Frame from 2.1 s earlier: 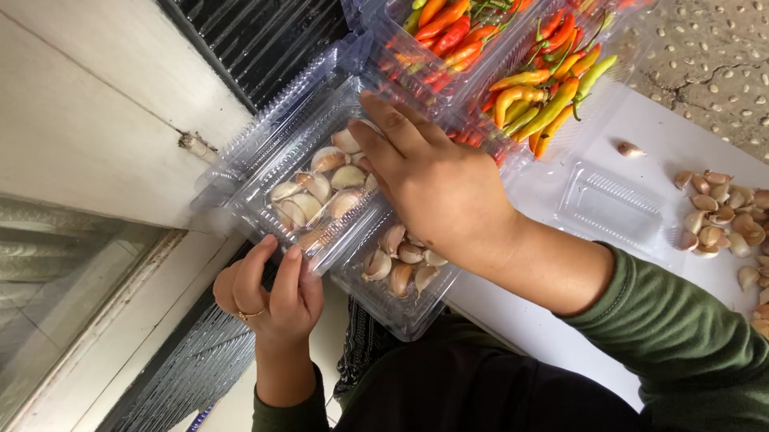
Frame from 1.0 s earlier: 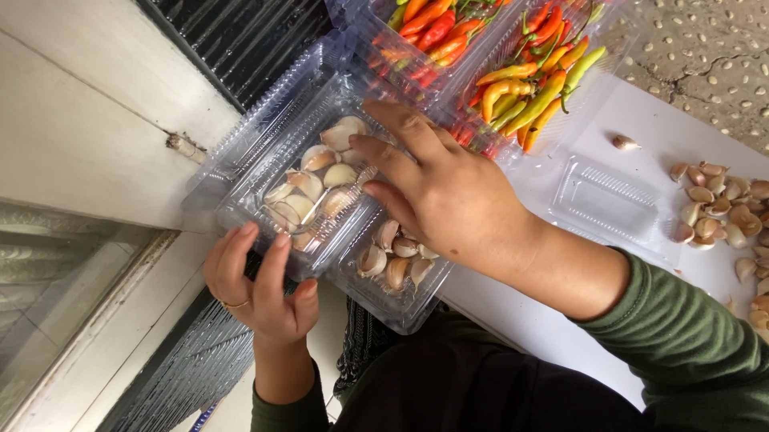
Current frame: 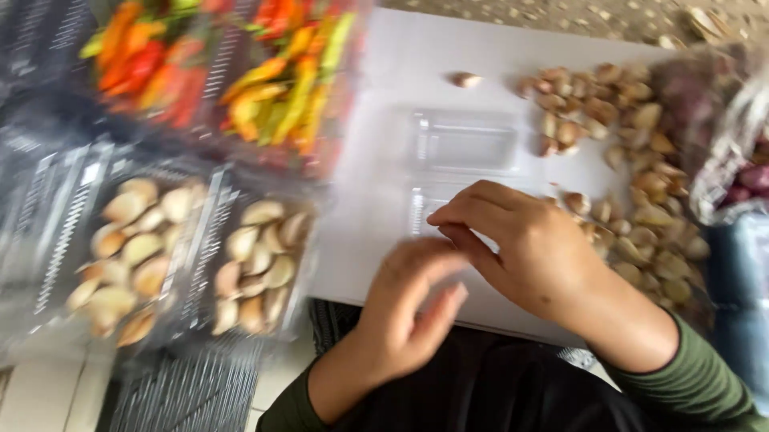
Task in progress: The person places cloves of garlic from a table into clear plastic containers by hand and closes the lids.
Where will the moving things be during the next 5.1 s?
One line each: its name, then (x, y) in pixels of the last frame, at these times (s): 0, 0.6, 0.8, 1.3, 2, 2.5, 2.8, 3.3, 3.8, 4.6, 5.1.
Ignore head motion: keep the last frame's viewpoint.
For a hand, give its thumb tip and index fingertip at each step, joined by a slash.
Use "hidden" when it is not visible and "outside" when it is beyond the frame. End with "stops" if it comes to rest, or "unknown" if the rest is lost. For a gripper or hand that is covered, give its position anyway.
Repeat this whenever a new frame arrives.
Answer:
clear plastic clamshell container: (464, 178) (464, 178) (464, 178) (476, 211) (476, 202) (478, 198) stops
garlic clove: hidden hidden hidden (574, 174) (454, 224) (450, 217) (446, 219) (451, 220) stops
pinkish garlic clove: hidden (551, 145) (541, 158) stops
left hand: (459, 288)/(471, 257) (425, 206)/(408, 190) (417, 210)/(405, 200) (422, 214)/(412, 210) (416, 210)/(413, 198) (419, 210)/(422, 194) (418, 209)/(425, 191) (420, 211)/(425, 194) (412, 207)/(416, 214) (428, 216)/(420, 220) (427, 216)/(419, 221)
right hand: (450, 228)/(434, 221) (555, 153)/(559, 123) (555, 174)/(554, 152) (569, 182)/(571, 167) (467, 214)/(466, 208) (468, 217)/(465, 217) (460, 221)/(458, 218) (472, 243)/(480, 231) (464, 226)/(465, 221) (477, 223)/(475, 220) (473, 224)/(475, 219)

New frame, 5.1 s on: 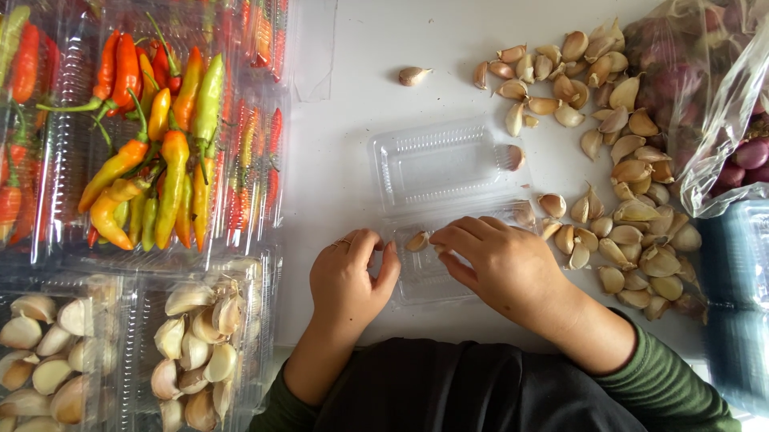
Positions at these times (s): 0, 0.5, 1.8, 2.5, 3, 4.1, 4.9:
garlic clove: hidden (441, 241) hidden (445, 235) (443, 237) hidden (453, 229)
garlic clove: (553, 205) (553, 205) (553, 205) (500, 227) (453, 246) (446, 253) (465, 245)
left hand: (390, 246)/(382, 251) (390, 245)/(381, 251) (391, 245)/(382, 247) (411, 268)/(420, 264) (411, 264)/(413, 263) (418, 261)/(418, 262) (431, 280)/(427, 269)
right hand: (442, 252)/(444, 247) (458, 258)/(446, 264) (425, 257)/(438, 253) (565, 178)/(563, 172) (457, 242)/(457, 235) (446, 248)/(445, 244) (552, 243)/(540, 220)

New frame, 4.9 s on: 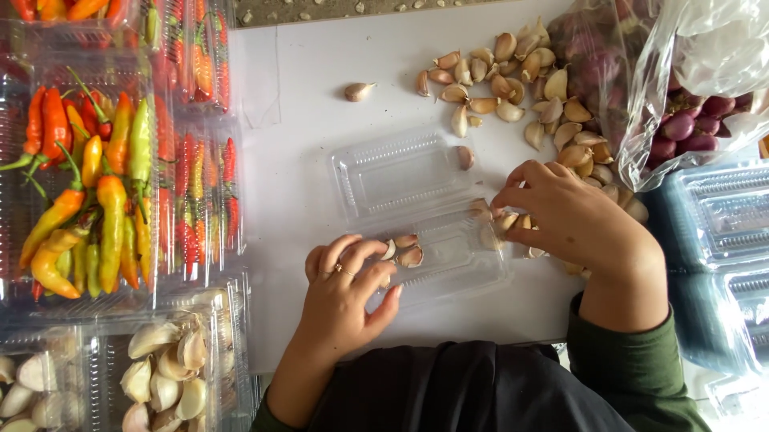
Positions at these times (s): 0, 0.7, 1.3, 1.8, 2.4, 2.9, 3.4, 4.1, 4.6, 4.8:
clear plastic clamshell container: (415, 216) (405, 209) (405, 210) (402, 207) (401, 208) (397, 206) (352, 188) (383, 193) (406, 196) (407, 196)
garlic clove: (388, 250) (371, 222) stops
garlic clove: (507, 221) (530, 206) (502, 208) (434, 247) (425, 208) stops
pinkish garlic clove: (464, 157) (464, 157) (464, 157) (464, 157) (464, 157) (464, 157) (484, 184) hidden hidden hidden
garlic clove: (481, 210) (481, 210) (481, 210) (481, 210) (481, 210) (481, 210) (481, 210) (509, 184) (422, 242) (409, 254)
pale garlic clove: (490, 238) (490, 238) (490, 238) (490, 238) (490, 238) (490, 238) (490, 238) (519, 195) (400, 269) (400, 262)
left hand: (394, 286)/(388, 276) (384, 270)/(382, 253) (397, 282)/(409, 251) (389, 282)/(391, 257) (407, 308)/(405, 288) (387, 272)/(386, 263) (349, 253)/(354, 249) (367, 258)/(373, 240) (420, 303)/(397, 242) (417, 300)/(402, 252)
right hand: (507, 234)/(494, 213) (523, 218)/(513, 199) (504, 208)/(493, 186) (434, 251)/(415, 227) (458, 209)/(458, 196) (494, 191)/(488, 155) (511, 217)/(481, 193) (517, 196)/(506, 184) (426, 235)/(413, 238) (431, 243)/(410, 244)

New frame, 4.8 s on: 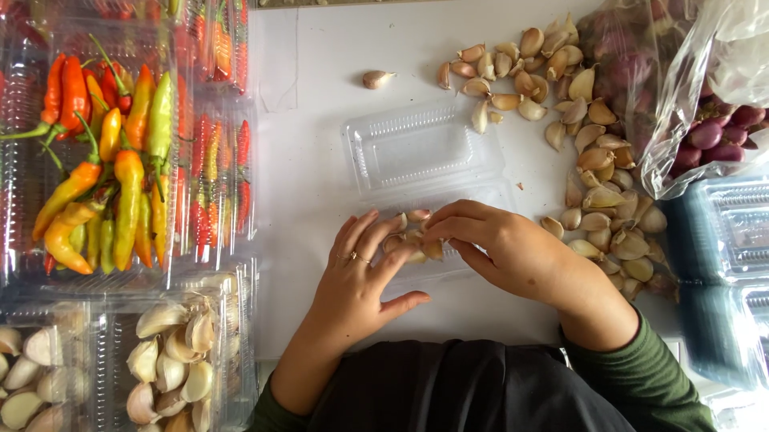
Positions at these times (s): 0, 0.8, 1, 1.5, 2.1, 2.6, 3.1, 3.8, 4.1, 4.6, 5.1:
clear plastic clamshell container: (424, 190) (424, 189) (423, 188) (424, 184) (425, 186) (417, 172) (414, 170) (407, 183) (411, 190) (413, 196) (413, 196)
garlic clove: (433, 247) (441, 230) stops
garlic clove: hidden hidden (552, 226) (540, 220) (456, 228) stops
garlic clove: hidden hidden hidden hidden hidden (555, 232) (549, 230) (468, 229) (471, 236) stops
garlic clove: hidden hidden hidden hidden hidden hidden hidden (498, 221) (474, 211) (459, 206) (466, 207)
left hand: (428, 295)/(416, 245) (429, 296)/(428, 252) (424, 290)/(430, 250) (421, 280)/(409, 266) (420, 281)/(406, 267) (409, 263)/(398, 251) (408, 263)/(398, 249) (415, 275)/(403, 261) (417, 287)/(406, 270) (381, 247)/(379, 240) (378, 249)/(382, 243)
right hand: (449, 238)/(426, 238) (485, 209)/(479, 194) (526, 236)/(535, 222) (536, 236)/(530, 217) (517, 213)/(522, 204) (548, 250)/(541, 225) (554, 241)/(535, 224) (489, 227)/(476, 218) (489, 217)/(475, 209) (478, 229)/(466, 208) (490, 199)/(472, 203)

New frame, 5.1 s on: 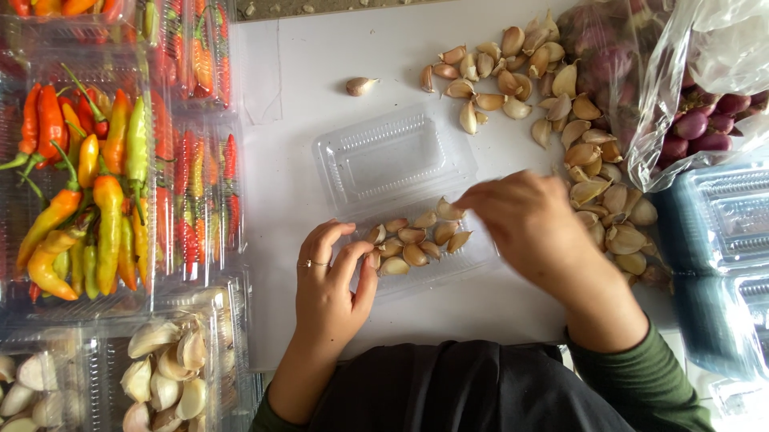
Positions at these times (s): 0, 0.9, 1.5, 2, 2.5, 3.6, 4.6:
garlic clove: hidden (527, 182) (515, 195) (481, 222) (479, 247) (471, 227) (471, 227)
garlic clove: hidden hidden (561, 136) (561, 136) (561, 136) (556, 136) (519, 182)
left hand: (366, 256)/(369, 250) (368, 255)/(374, 248) (367, 255)/(373, 247) (368, 255)/(373, 248) (367, 254)/(374, 249) (374, 265)/(381, 252) (423, 316)/(424, 261)
right hand: (474, 201)/(456, 206) (525, 210)/(528, 167) (520, 208)/(510, 189) (477, 237)/(473, 217) (479, 263)/(471, 250) (557, 170)/(552, 136) (510, 195)/(501, 165)

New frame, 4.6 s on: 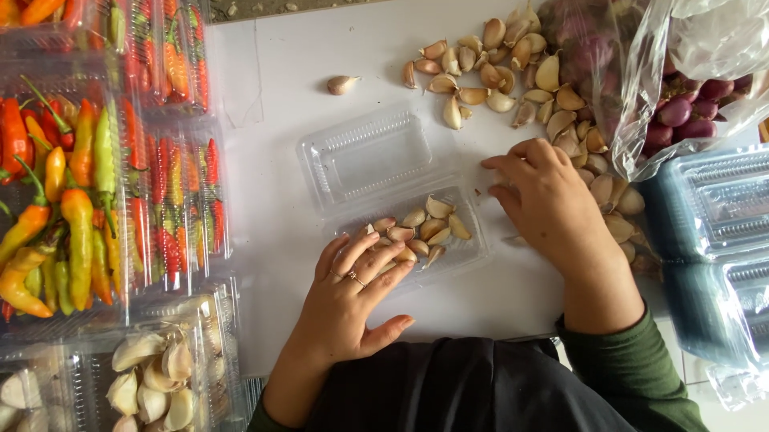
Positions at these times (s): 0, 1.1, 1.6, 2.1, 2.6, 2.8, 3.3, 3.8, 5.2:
garlic clove: (505, 178) (451, 244) stops
pale garlic clove: (452, 112) (452, 112) (452, 112) (452, 112) (452, 112) (452, 112) (452, 112) (452, 112) (469, 185)
left hand: (412, 317)/(411, 262) (358, 284)/(365, 256) (331, 248)/(307, 219) (343, 249)/(323, 218) (341, 254)/(330, 226) (340, 254)/(329, 226) (339, 253)/(329, 226) (340, 252)/(325, 218) (330, 256)/(324, 225)
right hand: (496, 191)/(486, 162) (448, 256)/(447, 241) (468, 198)/(468, 161) (450, 227)/(451, 195) (412, 230)/(405, 231) (423, 241)/(414, 232) (467, 190)/(453, 181) (484, 164)/(472, 135) (455, 199)/(448, 181)

